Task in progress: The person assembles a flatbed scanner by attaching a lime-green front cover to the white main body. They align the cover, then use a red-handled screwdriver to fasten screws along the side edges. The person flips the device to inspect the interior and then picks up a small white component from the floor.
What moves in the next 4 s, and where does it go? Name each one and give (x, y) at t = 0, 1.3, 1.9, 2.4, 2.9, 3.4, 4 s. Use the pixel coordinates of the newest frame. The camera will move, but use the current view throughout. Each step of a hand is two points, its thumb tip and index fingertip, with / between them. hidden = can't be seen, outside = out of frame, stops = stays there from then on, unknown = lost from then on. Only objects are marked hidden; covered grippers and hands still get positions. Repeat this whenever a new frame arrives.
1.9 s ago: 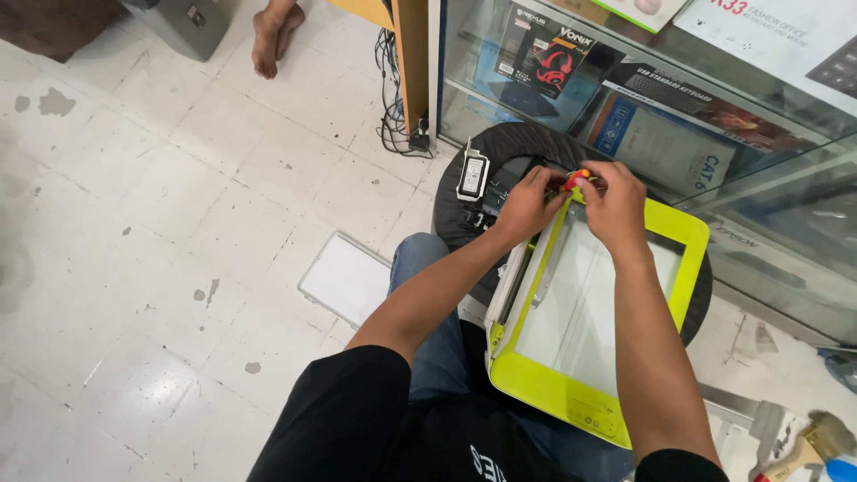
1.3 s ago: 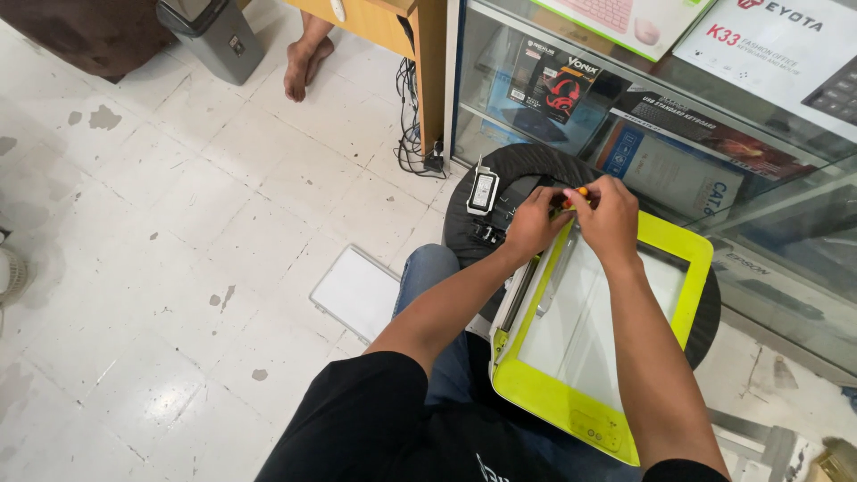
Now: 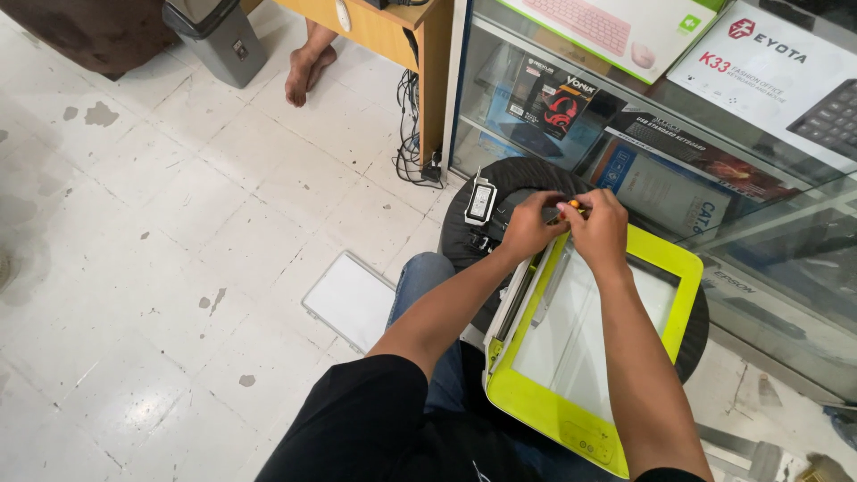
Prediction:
white printer-scanner with lime-green top: (592, 344) (590, 331) (588, 325) (595, 328) (614, 335) (605, 330) (603, 336)
red and yellow screwdriver: (569, 208) (569, 204) (570, 208) (616, 206) (745, 432) (717, 480) (681, 383)
left hand: (569, 222)/(562, 200) (566, 221)/(556, 210) (561, 222)/(554, 212) (527, 292)/(512, 275) (606, 445)/(629, 413) outside/(649, 471) (542, 310)/(524, 283)
right hand: (560, 209)/(576, 201) (563, 203)/(575, 195) (560, 205)/(571, 201) (602, 205)/(604, 201) (738, 416)/(743, 411) (718, 469)/(714, 458) (670, 380)/(650, 379)

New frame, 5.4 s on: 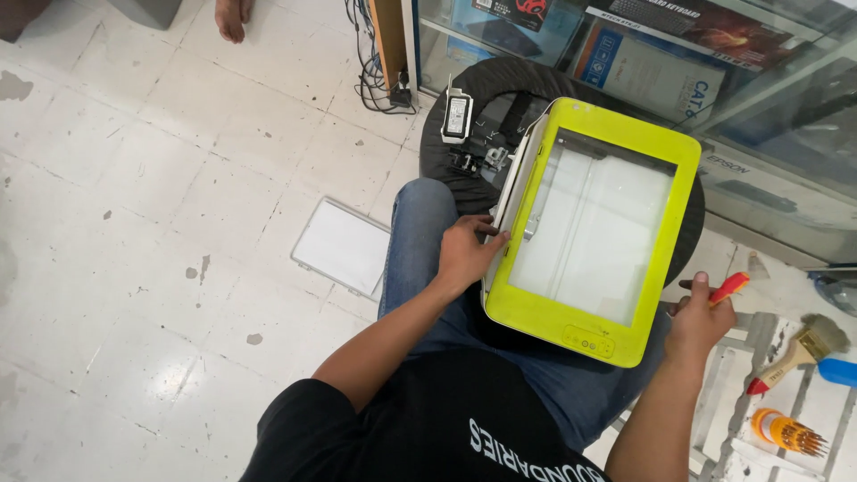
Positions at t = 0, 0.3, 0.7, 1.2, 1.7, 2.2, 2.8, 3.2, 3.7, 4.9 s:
white printer-scanner with lime-green top: (589, 230) (591, 225) (587, 224) (587, 221) (577, 220) (544, 226) (551, 205) (588, 223) (586, 211) (575, 220)
red and yellow screwdriver: (723, 289) (698, 280) (541, 195) (544, 194) (543, 201) (527, 205) (550, 203) (680, 267) (676, 286) (672, 287)
left hand: (508, 234)/(497, 235) (502, 228)/(500, 228) (495, 248)/(496, 242) (489, 258)/(489, 241) (489, 254)/(489, 238) (389, 225)/(397, 215) (360, 289)/(357, 291) (350, 249)/(348, 247) (528, 216)/(492, 193) (513, 194)/(491, 185)
right hand: (701, 274)/(698, 285) (667, 264)/(670, 280) (503, 213)/(535, 217) (509, 206)/(531, 211) (512, 210)/(532, 212) (498, 207)/(521, 204) (532, 198)/(524, 200) (657, 260)/(659, 263) (646, 288)/(645, 293) (629, 278)/(641, 291)

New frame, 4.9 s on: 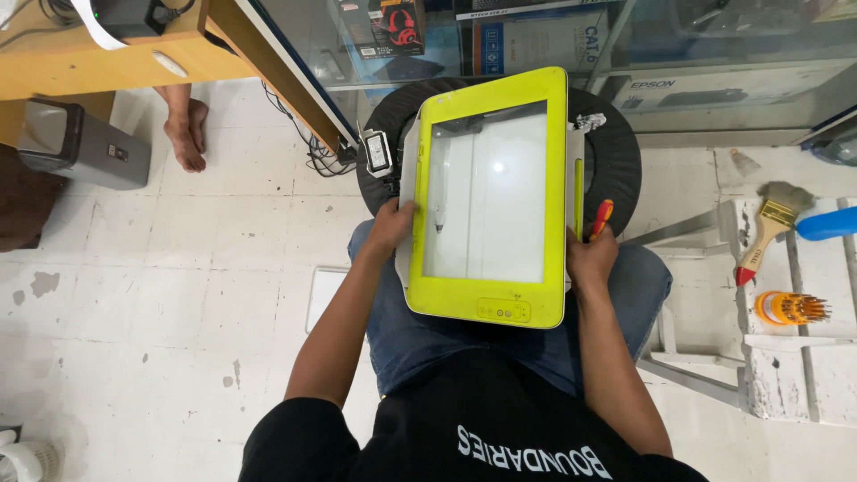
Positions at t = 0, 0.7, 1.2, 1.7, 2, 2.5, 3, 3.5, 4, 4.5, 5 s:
white printer-scanner with lime-green top: (489, 198) (510, 217) (516, 215) (509, 210) (515, 189) (540, 193) (535, 202) (535, 199) (536, 203) stops
red and yellow screwdriver: (601, 218) (623, 234) (617, 229) (616, 226) (653, 204) (649, 225) (640, 239) (618, 249) (634, 268) stops
left hand: (422, 200)/(410, 200) (414, 204)/(424, 216) (415, 209)/(429, 214) (426, 210)/(423, 210) (438, 211)/(443, 213) (480, 213)/(487, 229) (480, 211)/(484, 229) (480, 212)/(483, 229) (477, 230)/(472, 222) (545, 234)/(561, 183) (540, 221)/(550, 192)
right hand: (560, 227)/(578, 234) (587, 241)/(598, 251) (577, 239)/(589, 248) (584, 233)/(595, 244) (605, 210)/(628, 227) (604, 227)/(624, 244) (590, 240)/(618, 256) (572, 243)/(607, 235) (582, 248)/(610, 275) (588, 249)/(612, 278) (590, 248)/(610, 279)

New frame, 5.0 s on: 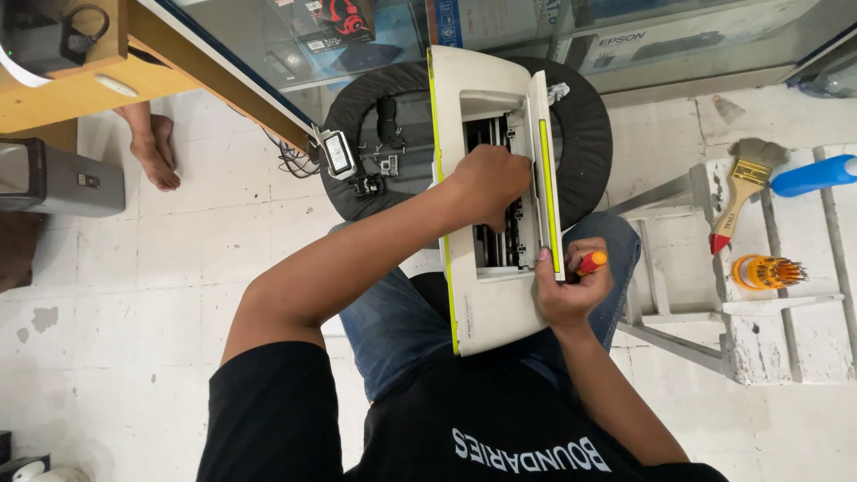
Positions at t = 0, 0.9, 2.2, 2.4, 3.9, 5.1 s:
white printer-scanner with lime-green top: (495, 204) (496, 201) (482, 206) (479, 203) (492, 185) (455, 187)
red and yellow screwdriver: (591, 262) (586, 262) (585, 255) (576, 237) (582, 270) (514, 277)
left hand: (498, 216)/(506, 185) (506, 221)/(516, 170) (453, 237)/(418, 193) (445, 240)/(416, 200) (454, 230)/(433, 194) (432, 232)/(404, 186)
right hand: (546, 244)/(570, 274) (541, 249)/(565, 273) (585, 274)/(569, 270) (570, 244)/(560, 260) (534, 260)/(560, 277) (471, 299)/(511, 281)

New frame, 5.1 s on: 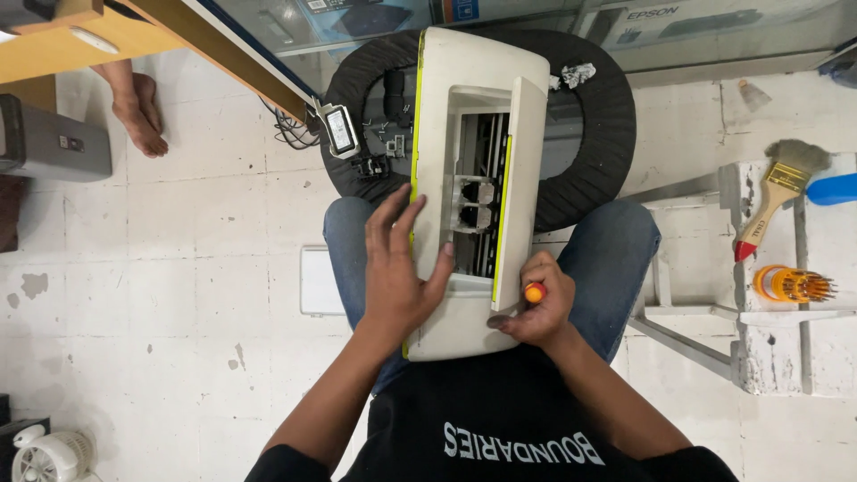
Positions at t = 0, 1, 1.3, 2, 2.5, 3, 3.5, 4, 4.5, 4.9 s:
white printer-scanner with lime-green top: (477, 194) (509, 209) (505, 211) (459, 214) (412, 220) (434, 219) (507, 220) (516, 194) (514, 197) (506, 200)
red and yellow screwdriver: (534, 292) (608, 234) (600, 233) (573, 232) (529, 211) (571, 199) (644, 237) (660, 231) (655, 249) (642, 255)
left hand: (450, 243)/(423, 195) (476, 250)/(498, 219) (496, 257)/(499, 224) (430, 240)/(393, 189) (365, 246)/(342, 213) (371, 250)/(359, 226) (424, 223)/(426, 202) (453, 202)/(454, 183) (468, 213)/(470, 196) (454, 222)/(453, 205)
right hand: (487, 314)/(529, 293) (548, 243)/(567, 237) (541, 244)/(567, 236) (533, 233)/(550, 242) (506, 212)/(511, 216) (543, 207)/(554, 219) (608, 249)/(623, 256) (630, 231)/(633, 245) (620, 234)/(625, 252) (596, 237)/(611, 257)

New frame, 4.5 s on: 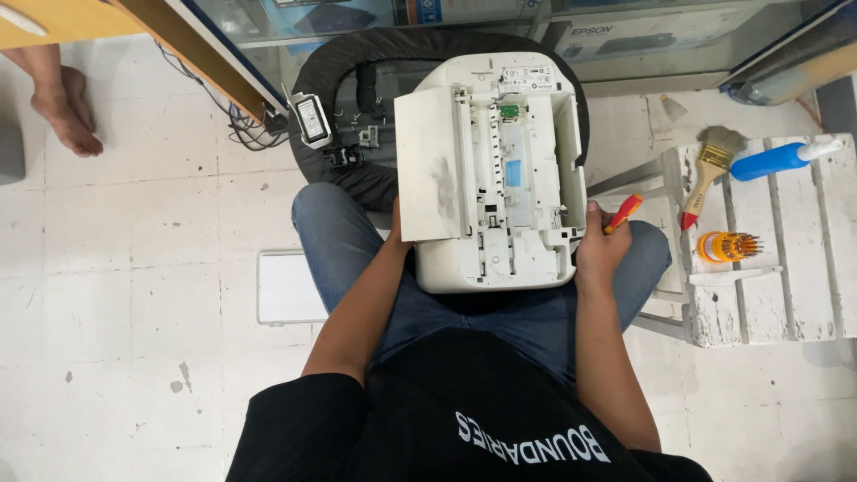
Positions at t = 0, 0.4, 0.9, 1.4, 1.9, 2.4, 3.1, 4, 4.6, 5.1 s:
red and yellow screwdriver: (621, 214) (611, 220) (607, 219) (599, 217) (606, 226) stops
small white module with black label: (311, 119) (311, 119) (311, 119) (311, 119) (310, 119) (322, 115) (320, 116) (320, 116) (324, 108) (366, 136)
small black plastic mechanism: (343, 157) (343, 157) (343, 157) (343, 157) (343, 157) (343, 157) hidden (363, 159) stops
left hand: (445, 194)/(446, 177) (431, 203)/(429, 187) (424, 225)/(422, 213) (408, 278)/(406, 258) (335, 133)/(290, 121) (336, 137)/(317, 118) (353, 173)/(345, 148) (377, 177)/(363, 144) (343, 132)/(309, 110) (366, 150)/(348, 134)
right hand: (590, 203)/(594, 219) (569, 207)/(583, 225) (570, 208)/(581, 227) (563, 206)/(573, 224) (572, 212)/(582, 230) stops

